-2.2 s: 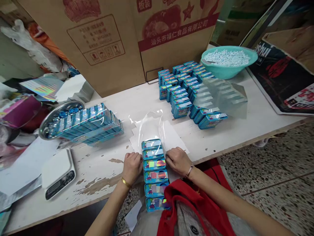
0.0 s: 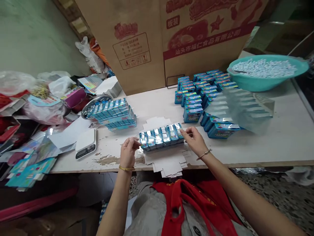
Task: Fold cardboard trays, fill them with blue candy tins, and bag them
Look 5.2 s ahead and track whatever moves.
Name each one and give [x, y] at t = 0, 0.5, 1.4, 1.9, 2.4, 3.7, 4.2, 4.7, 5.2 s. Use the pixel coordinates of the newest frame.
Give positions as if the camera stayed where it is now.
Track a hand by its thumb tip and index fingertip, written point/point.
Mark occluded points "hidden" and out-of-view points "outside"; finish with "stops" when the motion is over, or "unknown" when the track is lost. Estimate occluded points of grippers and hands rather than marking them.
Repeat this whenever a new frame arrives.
blue cardboard tray filled with candy tins: [161, 138] [160, 137] [162, 141] [162, 140] [164, 142] [101, 104] [103, 97] stops
clear plastic bag: [161, 136] [160, 136] [162, 138] [162, 138] [164, 141] [99, 100] [103, 95] stops
white and blue foldable cardboard tray: [166, 157] [166, 157] [166, 157] [166, 157] [166, 157] [166, 157] [166, 157] [164, 144] [166, 148]
right hand: [181, 131]/[186, 135] [179, 134]/[187, 140] [188, 137]/[187, 141] [190, 133]/[187, 138] [186, 134]/[185, 136] [107, 82]/[112, 87] [168, 151]/[164, 140] [187, 164]/[179, 150] [185, 162]/[185, 166]

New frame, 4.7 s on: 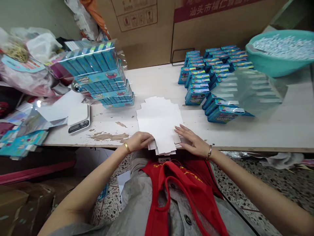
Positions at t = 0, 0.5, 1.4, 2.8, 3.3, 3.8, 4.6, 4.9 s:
white and blue foldable cardboard tray: [160, 123] [162, 128] [167, 125] [167, 121] [166, 119] [164, 118] [164, 127] [163, 130]
left hand: [154, 139]/[152, 139] [153, 164]/[156, 148] [166, 144]/[166, 146] [164, 138]/[162, 125] [164, 149]/[155, 129] [167, 142]/[175, 126] [165, 114]/[167, 109] [158, 120]/[160, 118]
right hand: [181, 144]/[174, 130] [179, 141]/[178, 146] [181, 147]/[173, 143] [178, 146]/[169, 137] [173, 143]/[166, 138] [173, 142]/[167, 138] [180, 128]/[171, 119] [175, 127]/[173, 123]

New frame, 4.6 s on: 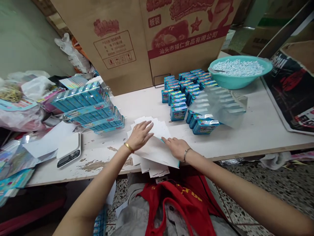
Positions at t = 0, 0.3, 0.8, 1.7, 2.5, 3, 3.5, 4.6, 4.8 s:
white and blue foldable cardboard tray: [156, 148] [156, 150] [157, 151] [147, 143] [151, 145] [154, 146] [154, 149] [157, 139] [157, 138]
left hand: [154, 136]/[156, 131] [150, 142]/[151, 139] [154, 141]/[154, 141] [145, 152]/[147, 150] unknown
right hand: [171, 147]/[162, 139] [166, 147]/[164, 142] [168, 143]/[166, 144] [157, 138]/[152, 132] unknown

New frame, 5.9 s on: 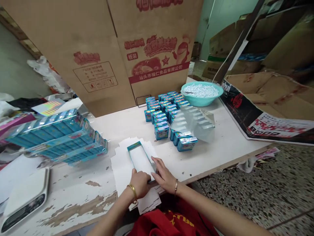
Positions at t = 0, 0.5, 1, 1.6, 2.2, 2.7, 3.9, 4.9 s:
white and blue foldable cardboard tray: [141, 161] [140, 159] [168, 163] [167, 164] [148, 167] [145, 165] [147, 172] [146, 169]
bunch of three blue candy tins: [161, 129] [161, 129] [162, 124] [158, 119] [147, 146] [143, 145] stops
bunch of three blue candy tins: [159, 119] [159, 119] [159, 119] [159, 119] [159, 119] [158, 115] [146, 169] [145, 166]
left hand: [155, 181]/[149, 187] [151, 185]/[149, 187] [167, 134]/[165, 115] [161, 127]/[153, 104] [148, 157]/[150, 135] [162, 118]/[152, 107] [144, 182]/[147, 154] [175, 173]/[179, 150]
right hand: [153, 175]/[149, 159] [153, 168]/[148, 157] [181, 172]/[175, 156] [179, 171]/[174, 155] [158, 168]/[154, 155] [156, 166]/[153, 154] [157, 163]/[154, 154] [182, 123]/[180, 120]

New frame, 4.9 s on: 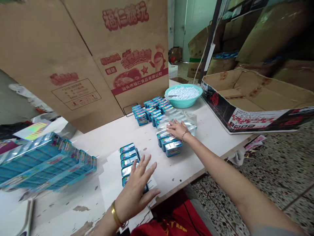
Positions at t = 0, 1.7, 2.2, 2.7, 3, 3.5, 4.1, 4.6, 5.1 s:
white and blue foldable cardboard tray: [133, 180] [133, 180] [142, 185] outside outside outside [122, 223] [119, 220] [119, 220]
bunch of three blue candy tins: [129, 157] [129, 157] [135, 157] [110, 202] outside [120, 216] [123, 191] stops
bunch of three blue candy tins: [133, 179] [133, 179] [142, 181] outside outside outside outside outside outside
clear plastic bag: [181, 123] [158, 139] [148, 166] [113, 166] [127, 191] [128, 177] [125, 166] [125, 162] [118, 161]
left hand: [157, 189]/[158, 164] [120, 153]/[126, 145] [126, 165]/[131, 164] unknown
right hand: [167, 130]/[166, 127] [168, 148]/[161, 136] [143, 172]/[139, 167] [121, 178]/[113, 173] [132, 200]/[125, 192] [128, 188]/[128, 190] [132, 180]/[129, 183] [134, 178]/[132, 178] [127, 178]/[125, 179]

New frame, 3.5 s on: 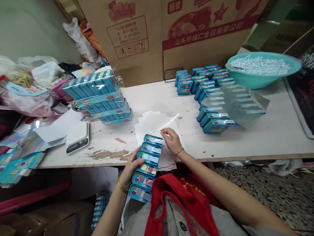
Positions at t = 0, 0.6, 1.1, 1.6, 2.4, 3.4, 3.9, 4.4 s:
white and blue foldable cardboard tray: [147, 170] [153, 155] [149, 153] [149, 153] [147, 154] [148, 161] [147, 171] [157, 144]
bunch of three blue candy tins: [151, 150] [156, 135] [153, 136] [153, 136] [148, 137] [148, 142] [138, 154] [144, 139]
bunch of three blue candy tins: [143, 182] [150, 165] [146, 161] [146, 161] [145, 162] [147, 172] [153, 181] [170, 140]
clear plastic bag: [163, 127] [163, 117] [161, 115] [157, 111] [149, 117] [149, 136] [145, 166] [158, 138]
left hand: [144, 159]/[144, 146] [151, 144]/[150, 136] [146, 129]/[148, 122] [145, 124]/[144, 128] [138, 131]/[138, 134] [136, 155]/[136, 159] unknown
right hand: [162, 135]/[161, 137] [168, 130]/[163, 131] [167, 131]/[164, 130] [164, 127]/[161, 127] [158, 133]/[157, 133] [161, 155]/[162, 160] [169, 178]/[175, 184] [187, 135]/[188, 141]

